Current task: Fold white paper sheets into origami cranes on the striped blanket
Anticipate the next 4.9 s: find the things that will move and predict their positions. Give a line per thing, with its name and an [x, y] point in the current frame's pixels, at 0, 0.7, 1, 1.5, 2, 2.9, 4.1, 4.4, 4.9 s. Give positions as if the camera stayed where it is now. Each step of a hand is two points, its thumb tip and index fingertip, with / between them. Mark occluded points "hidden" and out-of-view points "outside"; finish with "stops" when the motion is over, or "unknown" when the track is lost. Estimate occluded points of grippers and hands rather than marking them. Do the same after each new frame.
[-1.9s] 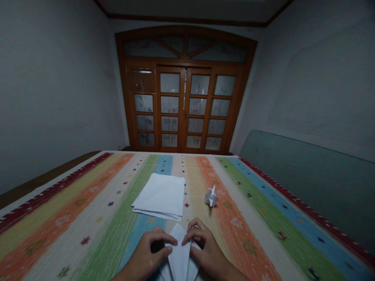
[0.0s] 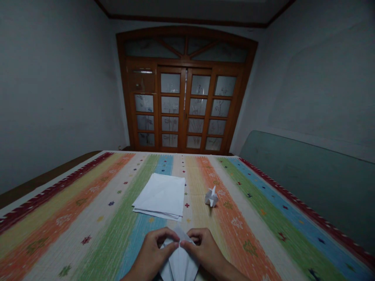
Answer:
partly folded white origami paper: [179, 256] [177, 256] [178, 256] [177, 247] [177, 245] [180, 238] [177, 242] stops
left hand: [178, 243]/[180, 243] [173, 239]/[179, 234] [173, 238]/[176, 233] [176, 233]/[170, 223] [179, 241]/[173, 225] [162, 241]/[174, 244] [174, 277]/[182, 260] [162, 256]/[178, 253] [164, 263]/[175, 245]
right hand: [180, 242]/[181, 248] [178, 240]/[187, 247] [179, 239]/[187, 246] [181, 233]/[188, 243] [181, 242]/[184, 237] [194, 237]/[187, 240] [186, 268]/[180, 262] [192, 248]/[185, 253] [185, 268]/[182, 242]

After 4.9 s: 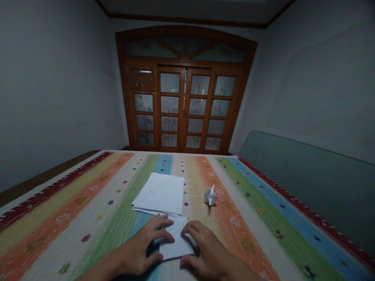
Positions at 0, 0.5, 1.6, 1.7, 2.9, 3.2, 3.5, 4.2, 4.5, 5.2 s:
partly folded white origami paper: [175, 238] [175, 245] [178, 245] [178, 243] [180, 244] [180, 245] [181, 247] [179, 243] [179, 242] [182, 238]
left hand: [163, 260]/[173, 243] [165, 269]/[175, 244] [168, 235]/[177, 226] [167, 233]/[175, 219] [174, 232]/[176, 218] [174, 239]/[175, 221] [173, 242]/[174, 238] [165, 246]/[175, 229] [165, 253]/[175, 226] [174, 253]/[177, 248]
right hand: [184, 265]/[181, 239] [187, 259]/[183, 255] [189, 235]/[184, 226] [189, 232]/[184, 222] [190, 237]/[179, 228] [190, 237]/[182, 220] [190, 235]/[185, 219] [188, 251]/[180, 246] [191, 251]/[178, 248] [181, 261]/[175, 256]

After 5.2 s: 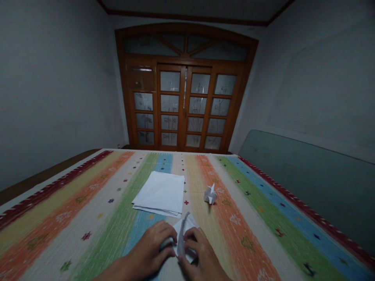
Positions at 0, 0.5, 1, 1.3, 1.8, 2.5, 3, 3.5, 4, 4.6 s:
partly folded white origami paper: [183, 237] [184, 237] [183, 235] [183, 233] [183, 232] [184, 232] [187, 235] [186, 244] [181, 249] [180, 252]
left hand: [175, 250]/[178, 246] [174, 248]/[178, 250] [178, 253]/[178, 249] [177, 249]/[177, 248] [174, 247]/[178, 247] [174, 251]/[181, 250] [171, 246]/[180, 248] [178, 252]/[186, 233] [176, 238]/[181, 238] [174, 241]/[178, 241]
right hand: [181, 258]/[176, 254] [183, 252]/[175, 250] [181, 250]/[181, 253] [186, 247]/[183, 248] [189, 248]/[185, 243] [192, 247]/[186, 237] [197, 232]/[188, 223] [197, 234]/[187, 226] [192, 241]/[184, 222] [193, 244]/[186, 224]

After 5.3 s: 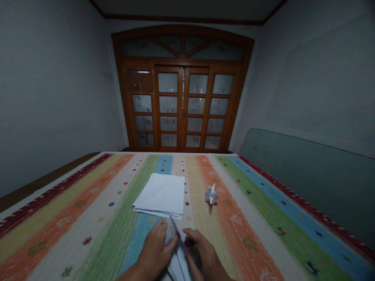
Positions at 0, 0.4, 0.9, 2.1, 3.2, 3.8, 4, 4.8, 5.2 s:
left hand: [175, 235]/[177, 237] [178, 246]/[179, 234] [180, 243]/[180, 244] [157, 263]/[167, 267] [164, 249]/[172, 224] [168, 245]/[172, 242] [166, 246]/[167, 238] [169, 249]/[166, 253] [171, 253]/[165, 256]
right hand: [190, 251]/[183, 233] [191, 265]/[180, 234] [192, 241]/[186, 234] [186, 270]/[177, 273] [189, 249]/[181, 229] [186, 252]/[182, 250] [186, 253]/[182, 247] [186, 251]/[185, 249] [186, 252]/[186, 252]

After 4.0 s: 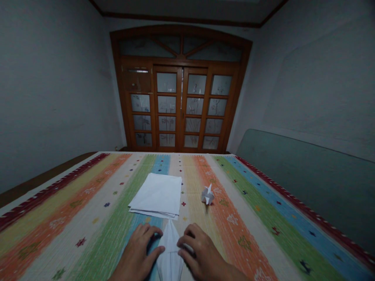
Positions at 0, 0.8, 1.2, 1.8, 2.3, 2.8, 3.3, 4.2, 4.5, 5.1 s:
partly folded white origami paper: [171, 252] [171, 254] [173, 256] [172, 257] [173, 258] [172, 259] [174, 260] [174, 257] [173, 256] [171, 253]
left hand: [161, 247]/[163, 238] [165, 250]/[161, 254] [166, 254]/[160, 257] [165, 253]/[160, 256] [166, 258]/[164, 262] [167, 259]/[164, 262] [169, 254]/[168, 262] [166, 250]/[165, 257] [165, 244]/[166, 253] [165, 240]/[164, 250]
right hand: [182, 254]/[177, 248] [181, 252]/[181, 250] [181, 252]/[181, 252] [172, 259]/[178, 253] [168, 256]/[168, 260] [168, 256]/[168, 258] [168, 253]/[170, 257] [173, 242]/[177, 253] [175, 246]/[175, 247] [176, 253]/[181, 258]

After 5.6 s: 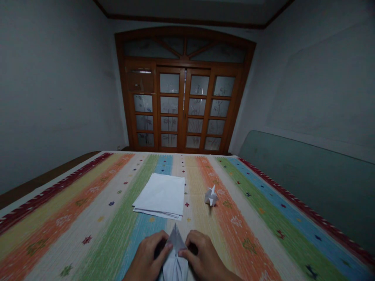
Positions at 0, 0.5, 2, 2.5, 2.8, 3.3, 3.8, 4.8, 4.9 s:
left hand: [172, 244]/[170, 250] [177, 253]/[174, 256] [172, 247]/[171, 259] [170, 250]/[169, 262] [171, 250]/[170, 261] [176, 249]/[172, 261] [173, 246]/[172, 258] [161, 254]/[168, 256] [159, 251]/[166, 255]
right hand: [182, 253]/[186, 254] [182, 256]/[183, 255] [182, 239]/[180, 247] [183, 245]/[180, 250] [183, 248]/[182, 254] [181, 247]/[182, 255] [181, 250]/[184, 256] [190, 258]/[187, 258] [189, 257]/[184, 258]

